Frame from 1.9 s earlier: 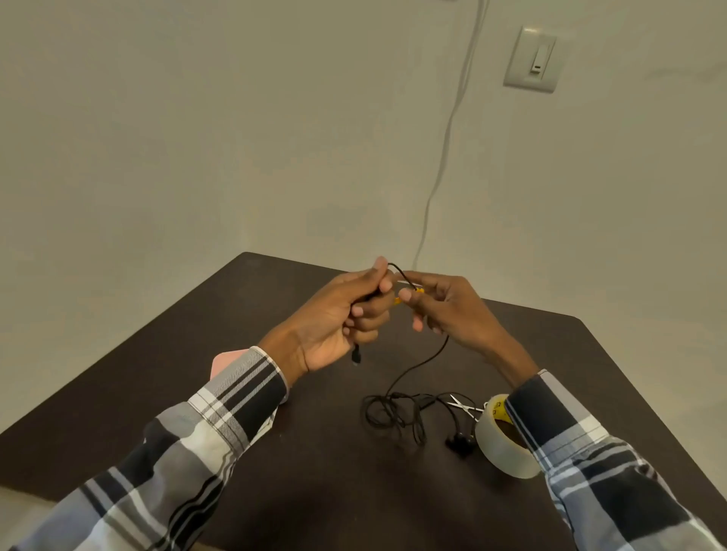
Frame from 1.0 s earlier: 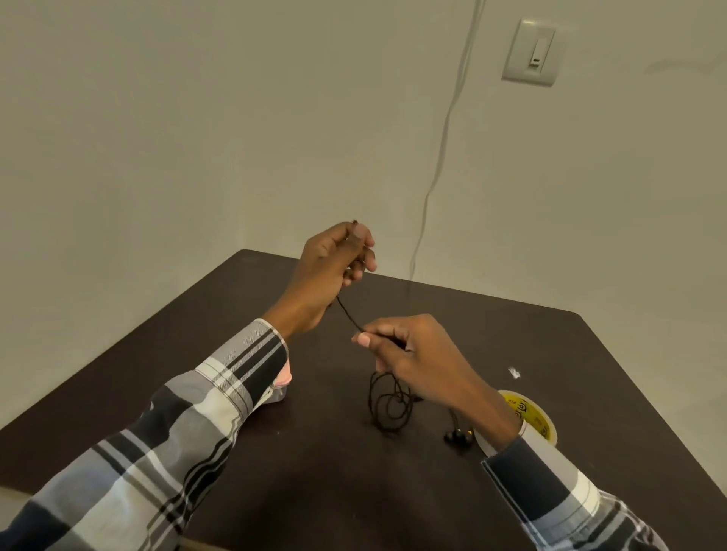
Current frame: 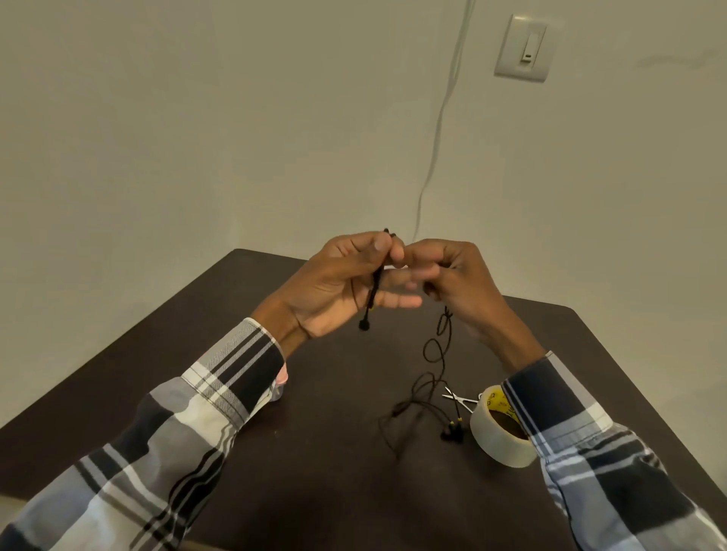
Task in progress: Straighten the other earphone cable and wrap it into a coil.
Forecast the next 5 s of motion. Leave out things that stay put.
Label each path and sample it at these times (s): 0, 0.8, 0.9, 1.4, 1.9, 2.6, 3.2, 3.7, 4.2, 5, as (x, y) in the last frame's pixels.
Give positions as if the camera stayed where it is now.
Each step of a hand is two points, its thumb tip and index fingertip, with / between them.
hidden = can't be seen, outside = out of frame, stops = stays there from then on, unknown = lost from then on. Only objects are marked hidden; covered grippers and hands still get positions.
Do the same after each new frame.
black wired earphones with yellow strap: (437, 335) (414, 348) (438, 344) (444, 330) (408, 317) (408, 338) (412, 309) (374, 262) (402, 281) (375, 249)
left hand: (393, 243)/(406, 262) (398, 260)/(400, 271) (388, 270)/(391, 279) (376, 317)/(378, 335) (346, 192)/(362, 205) (380, 276)/(387, 283) (391, 337)/(395, 357) (346, 191)/(360, 199) (405, 284)/(405, 296) (371, 255)/(370, 265)
right hand: (409, 258)/(393, 265) (407, 304)/(402, 322) (421, 298)/(417, 317) (447, 259)/(441, 271) (416, 303)/(416, 314) (410, 323)/(410, 334) (449, 271)/(439, 278) (400, 316)/(403, 328) (414, 300)/(404, 315) (442, 289)/(441, 284)

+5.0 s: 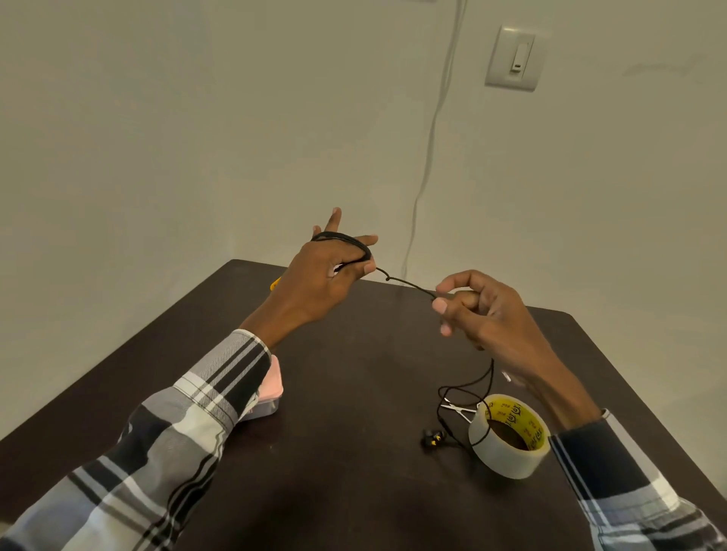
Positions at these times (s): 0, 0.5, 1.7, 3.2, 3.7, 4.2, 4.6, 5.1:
black wired earphones with yellow strap: (369, 259) (353, 251) (354, 246) (375, 339) (355, 283) (341, 321) (379, 340) (374, 347)
left hand: (365, 265)/(364, 274) (350, 259)/(351, 268) (346, 203)/(361, 214) (379, 333)/(389, 356) (352, 242)/(368, 257) (355, 284)/(365, 291) (380, 326)/(387, 350) (384, 309)/(382, 335)
right hand: (435, 298)/(434, 293) (464, 282)/(449, 306) (377, 292)/(367, 302) (434, 264)/(431, 261) (369, 323)/(359, 323) (386, 353)/(376, 357) (418, 313)/(403, 312) (397, 298)/(401, 292)

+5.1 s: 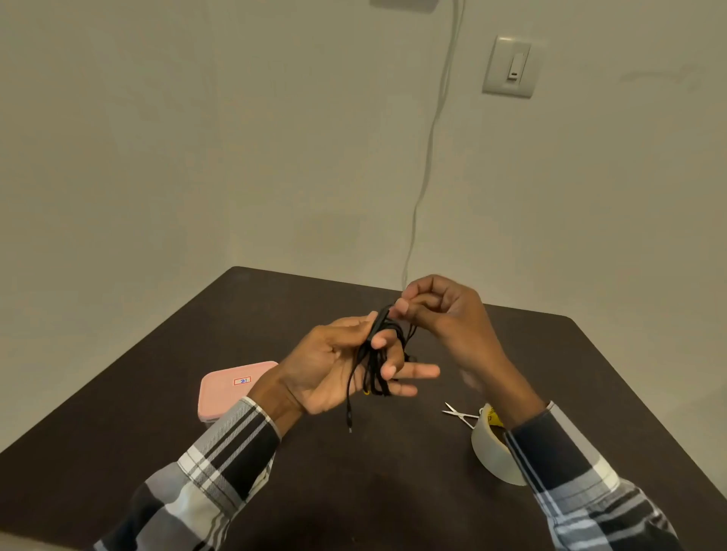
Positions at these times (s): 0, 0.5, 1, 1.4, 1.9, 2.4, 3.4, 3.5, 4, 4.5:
black wired earphones with yellow strap: (376, 354) (380, 336) (403, 340) (409, 336) (404, 336) (398, 341) (392, 386) (389, 394) (382, 414) (378, 422)
left hand: (386, 316)/(384, 343) (378, 293)/(381, 323) (402, 298)/(398, 329) (414, 282)/(388, 325) (409, 279)/(390, 317) (408, 292)/(376, 328) (373, 357)/(379, 373) (372, 366)/(379, 373) (366, 394)/(358, 401) (364, 394)/(358, 401)
right hand: (399, 305)/(403, 299) (398, 320)/(377, 336) (409, 345)/(395, 345) (416, 350)/(416, 320) (415, 330)/(420, 329) (426, 330)/(430, 316) (412, 366)/(410, 361) (409, 373)/(407, 368) (401, 404)/(399, 400) (391, 399)/(391, 409)

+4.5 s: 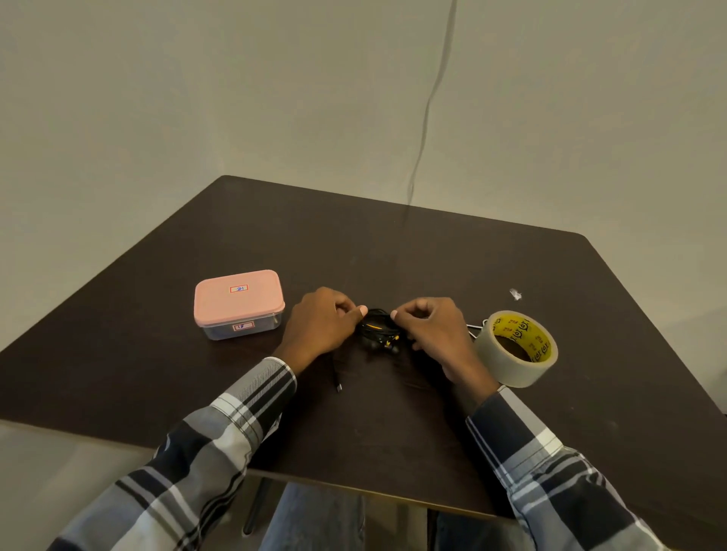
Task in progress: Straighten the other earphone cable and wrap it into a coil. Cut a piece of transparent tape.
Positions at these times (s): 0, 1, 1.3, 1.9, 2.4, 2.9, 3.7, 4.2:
black wired earphones with yellow strap: (379, 328) (382, 337) (401, 337) stops
roll of transparent tape: (517, 348) (517, 348) (517, 348) (517, 348) (546, 355) (531, 348) (528, 345) (526, 343)
small metal scissors: (474, 329) (474, 329) (474, 329) (474, 329) (474, 329) (476, 337) (478, 351) (475, 365)
left hand: (364, 305)/(358, 312) (378, 313)/(377, 309) (360, 298)/(363, 296) (428, 290)/(432, 291) (457, 324)/(483, 290) (474, 341)/(496, 296) (466, 339)/(480, 320) (474, 327)/(479, 323)
right hand: (393, 310)/(392, 320) (393, 327)/(403, 327) (405, 301)/(408, 315) (513, 274)/(512, 288) (526, 364)/(528, 342) (533, 375)/(526, 363) (538, 371)/(535, 353) (532, 371)/(530, 354)

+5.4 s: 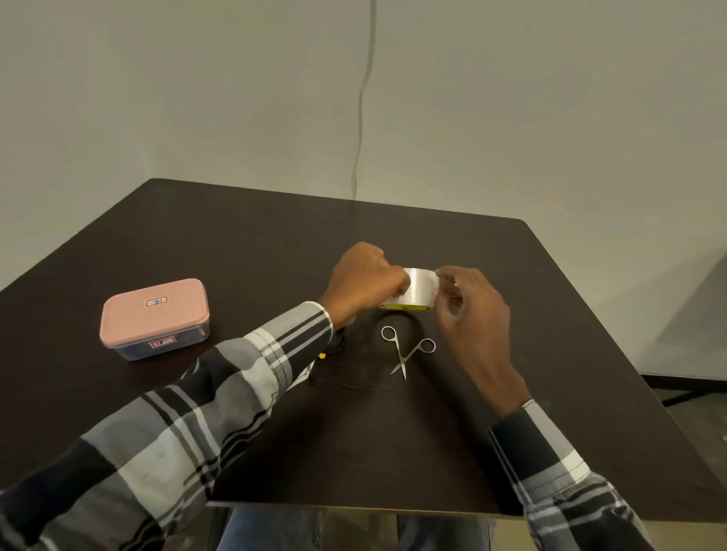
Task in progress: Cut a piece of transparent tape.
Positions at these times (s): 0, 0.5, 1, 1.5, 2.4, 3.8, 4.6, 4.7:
roll of transparent tape: (409, 290) (389, 304) (386, 300) (384, 307) (380, 319) (357, 289) stops
left hand: (403, 287)/(388, 292) (392, 276)/(391, 281) (392, 290)/(383, 272) (395, 288)/(383, 255) (395, 276)/(377, 267) (363, 236)/(364, 241) stops
right hand: (439, 293)/(438, 274) (380, 285)/(393, 280) (401, 278)/(397, 284) (403, 276)/(404, 279) (398, 261)/(395, 263) (408, 339)/(418, 326) (405, 333)/(426, 340) (411, 330)/(431, 341)

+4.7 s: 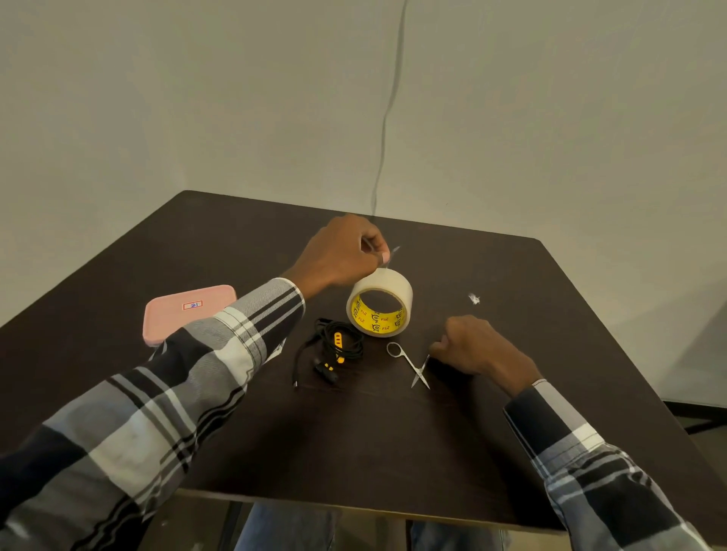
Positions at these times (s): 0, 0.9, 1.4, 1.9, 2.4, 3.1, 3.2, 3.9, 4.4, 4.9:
roll of transparent tape: (381, 302) (377, 303) (378, 302) (378, 299) (372, 293) (369, 292) (369, 291) (369, 293) (369, 292) (362, 291)
small metal scissors: (417, 368) (433, 371) (438, 369) (446, 365) (424, 255) (377, 274) (377, 275) (396, 278) (416, 292) (419, 280)
left hand: (387, 255)/(387, 257) (385, 257)/(385, 259) (383, 253)/(384, 257) (387, 249)/(388, 251) (370, 237)/(377, 240) (382, 261)/(370, 250) (383, 260)/(371, 249) (381, 257)/(374, 250) (379, 244)/(372, 248) (376, 238)/(373, 236)
right hand: (431, 343)/(451, 354) (392, 347)/(405, 336) (403, 359)/(417, 353) (423, 343)/(424, 335) (456, 245)/(459, 239) (368, 290)/(399, 252) (364, 302)/(397, 255) (391, 296)/(411, 258) (398, 317)/(420, 300) (411, 303)/(415, 294)

